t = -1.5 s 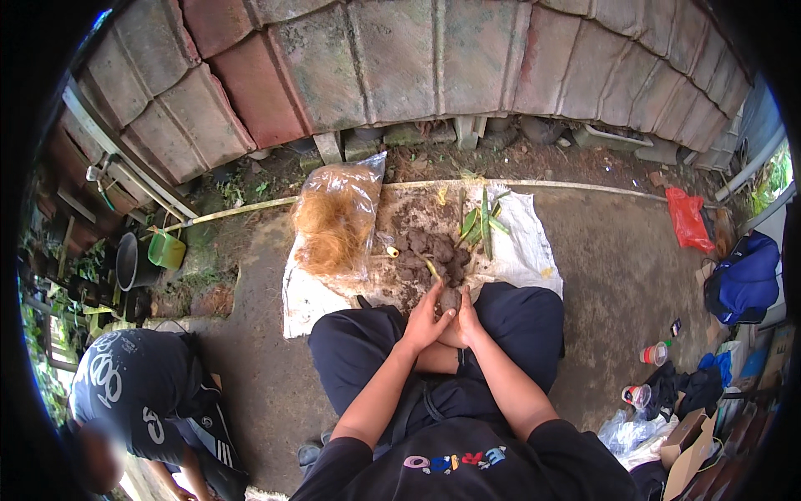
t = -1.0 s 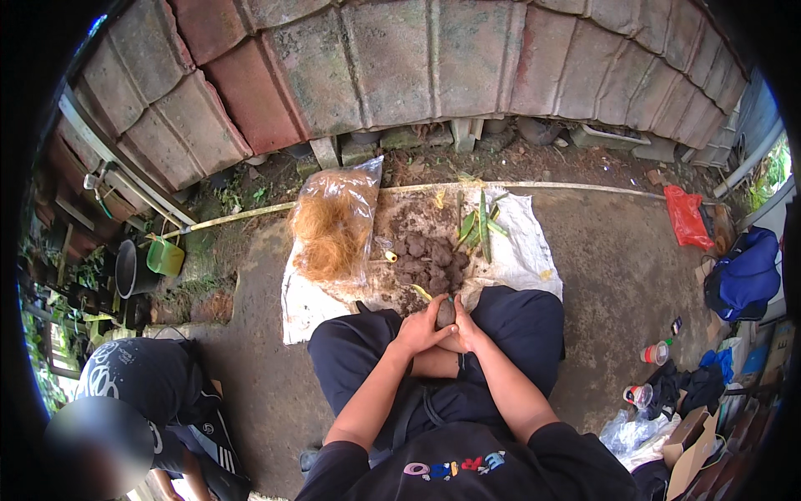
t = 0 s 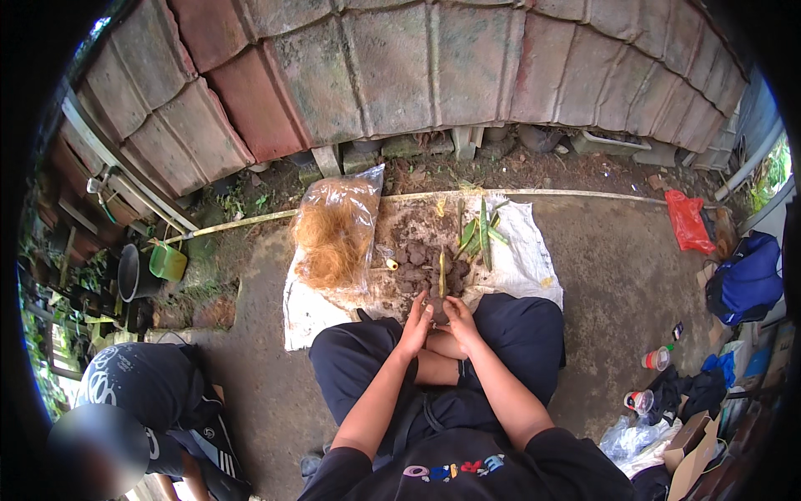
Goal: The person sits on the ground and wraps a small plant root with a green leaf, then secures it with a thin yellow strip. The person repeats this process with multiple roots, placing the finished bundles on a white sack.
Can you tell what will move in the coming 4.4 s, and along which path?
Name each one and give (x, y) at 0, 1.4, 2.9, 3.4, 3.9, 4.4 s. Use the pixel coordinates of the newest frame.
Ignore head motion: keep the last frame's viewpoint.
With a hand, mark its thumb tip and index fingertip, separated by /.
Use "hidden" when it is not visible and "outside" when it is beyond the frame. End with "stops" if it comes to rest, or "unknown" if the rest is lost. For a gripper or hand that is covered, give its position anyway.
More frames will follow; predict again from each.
soil ball with leaf cutting: (438, 309) (390, 294) (441, 343) (417, 326) (421, 327) (435, 341)
small clump of soil: hidden (439, 285) (456, 314) (468, 302) (453, 301) (453, 302)
left hand: (431, 307)/(424, 291) (357, 290)/(382, 282) (440, 315)/(453, 332) (398, 297)/(419, 306) (411, 300)/(425, 311) (424, 300)/(450, 327)
right hand: (449, 300)/(444, 297) (439, 297)/(435, 280) (452, 303)/(448, 320) (478, 291)/(466, 297) (451, 291)/(450, 279) (446, 301)/(440, 307)

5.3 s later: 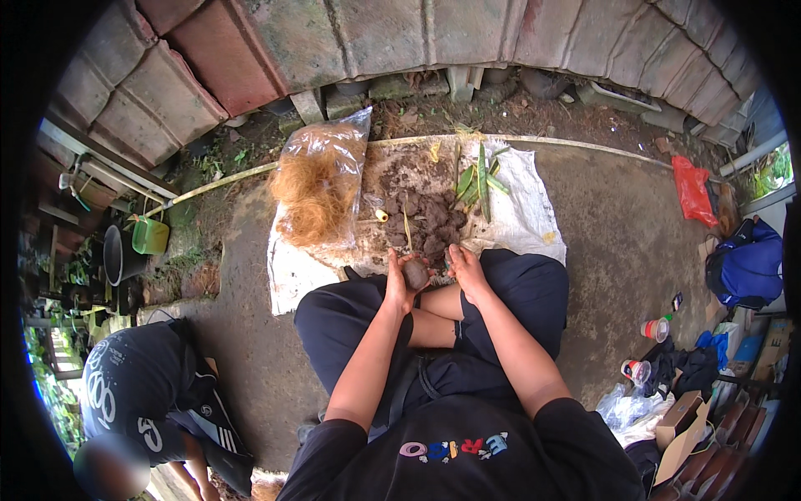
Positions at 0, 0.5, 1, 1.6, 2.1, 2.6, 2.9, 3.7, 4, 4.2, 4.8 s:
soil ball with leaf cutting: (414, 272) (418, 266) (413, 270) (422, 271) (419, 271) (418, 275) (413, 274) (436, 269) (445, 272) (446, 275) (435, 269)
left hand: (390, 249)/(417, 256) (400, 252)/(416, 254) (394, 254)/(418, 255) (417, 260)/(423, 256) (425, 263)/(423, 257) (400, 255)/(414, 252) (393, 254)/(404, 248) (437, 275)/(426, 249) (448, 280)/(438, 252) (452, 284)/(441, 257) (444, 275)/(427, 256)
right hand: (450, 246)/(447, 258) (449, 254)/(446, 265) (449, 253)/(443, 258) (452, 252)/(445, 257) (450, 252)/(444, 260) (450, 253)/(445, 261) (449, 253)/(443, 262) (448, 259)/(451, 246) (455, 261)/(462, 248) (456, 261)/(463, 248) (462, 258)/(458, 254)

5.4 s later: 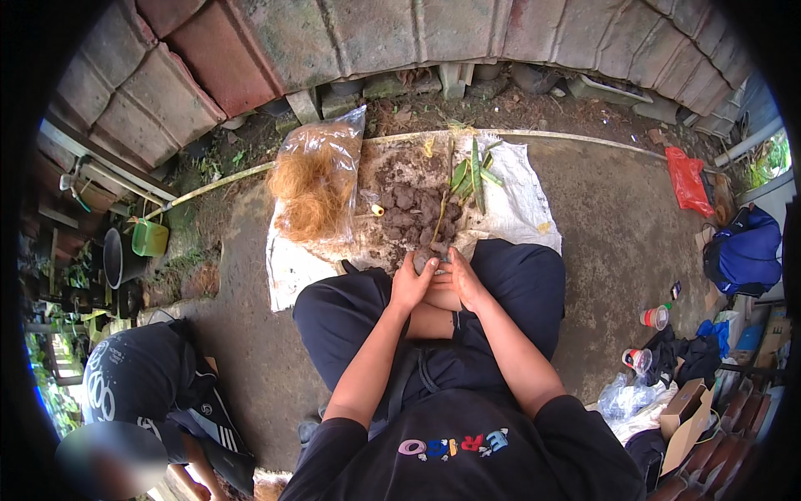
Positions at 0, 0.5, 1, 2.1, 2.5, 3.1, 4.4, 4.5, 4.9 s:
soil ball with leaf cutting: (425, 259) (430, 257) (430, 258) (420, 255) (412, 257) (414, 257) (408, 257) (408, 257) (419, 252)
left hand: (436, 261)/(416, 251) (426, 256)/(419, 256) (428, 260)/(422, 250) (418, 253)/(413, 241) (394, 251)/(414, 247) (395, 244)/(412, 240) (373, 246)/(406, 240) (374, 246)/(407, 240) (394, 239)/(419, 237)
right hand: (455, 249)/(443, 247) (456, 248)/(454, 245) (441, 256)/(452, 249) (450, 250)/(440, 247) (448, 251)/(439, 257) (445, 247)/(442, 243) (428, 268)/(427, 258) (428, 268)/(427, 258) (423, 258)/(427, 241)

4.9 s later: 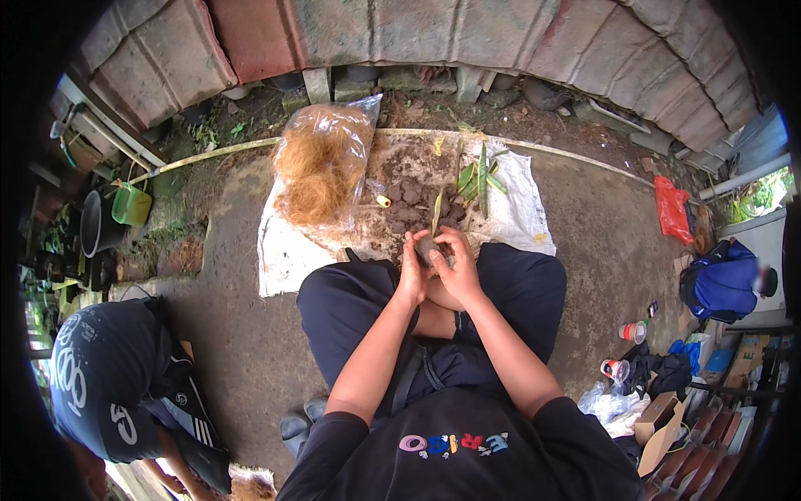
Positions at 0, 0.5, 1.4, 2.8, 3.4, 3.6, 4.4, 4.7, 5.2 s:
soil ball with leaf cutting: (428, 248) (439, 248) (438, 256) (430, 253) (437, 261) (433, 258) (439, 260) stops
left hand: (405, 232)/(427, 233) (439, 244)/(436, 235) (442, 260)/(433, 245) (427, 256)/(425, 243) (432, 255)/(429, 248) (441, 259)/(429, 246) (452, 269)/(427, 247) (454, 274)/(430, 247) (454, 280)/(434, 246)
right hand: (432, 254)/(438, 238) (445, 248)/(444, 233) (451, 256)/(437, 248) (439, 260)/(434, 247) (452, 251)/(434, 250) (448, 253)/(437, 249) (465, 246)/(431, 251) (465, 247)/(431, 251) (450, 251)/(431, 253)

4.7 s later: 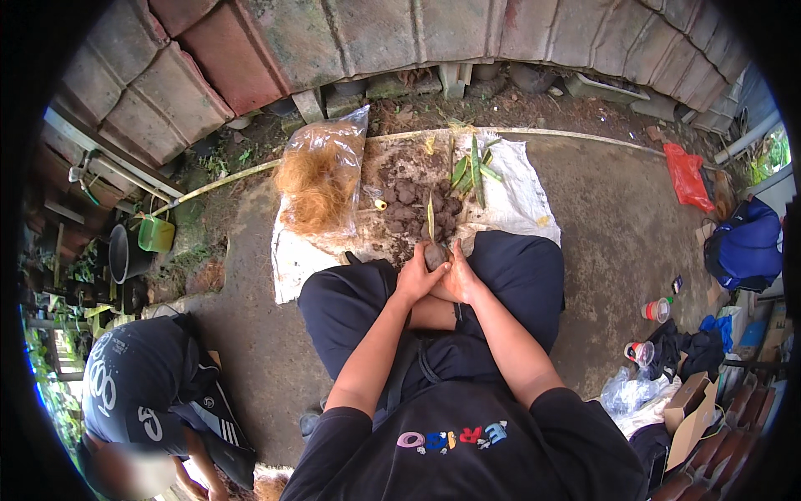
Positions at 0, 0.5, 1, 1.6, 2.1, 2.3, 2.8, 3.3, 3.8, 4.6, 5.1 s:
left hand: (449, 266)/(426, 242) (449, 271)/(429, 241) (442, 256)/(426, 240) (442, 259)/(427, 238) (444, 259)/(430, 239) (446, 260)/(429, 238) (455, 268)/(430, 241) (445, 254)/(432, 240) (439, 251)/(430, 241) (438, 252)/(427, 238) (422, 243)/(420, 239)
right hand: (458, 238)/(427, 246) (446, 244)/(430, 248) (444, 241)/(430, 245) (442, 239)/(432, 243) (444, 240)/(435, 243) (443, 240)/(435, 244) (438, 244)/(433, 243) (449, 237)/(435, 242) (443, 241)/(436, 245) (434, 244)/(430, 241) (434, 243)/(423, 245)

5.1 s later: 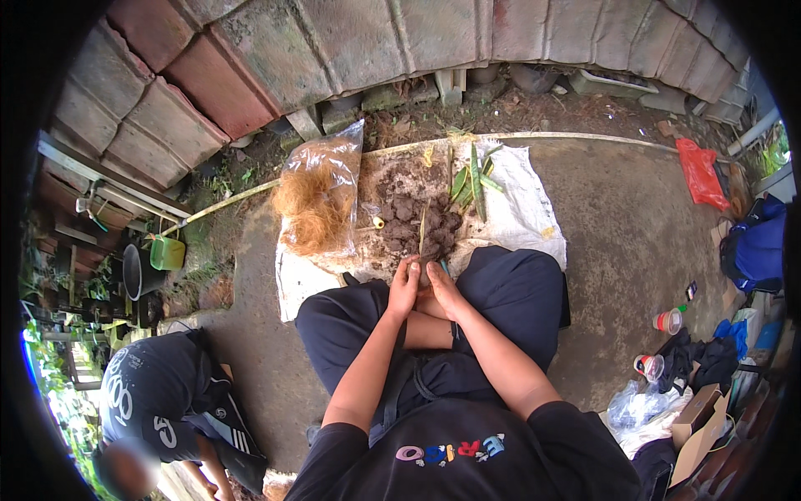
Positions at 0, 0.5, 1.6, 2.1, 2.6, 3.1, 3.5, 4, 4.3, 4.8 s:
soil ball with leaf cutting: (422, 271) (434, 269) (437, 275) (440, 273) (438, 269) stops
left hand: (417, 264)/(416, 259) (434, 281)/(424, 261) (443, 293)/(424, 263) (448, 290)/(427, 259) (446, 286)/(430, 256) (444, 285)/(429, 258) stops
right hand: (429, 264)/(421, 264) (448, 258)/(423, 267) (449, 258)/(429, 267) (450, 254)/(432, 262) stops

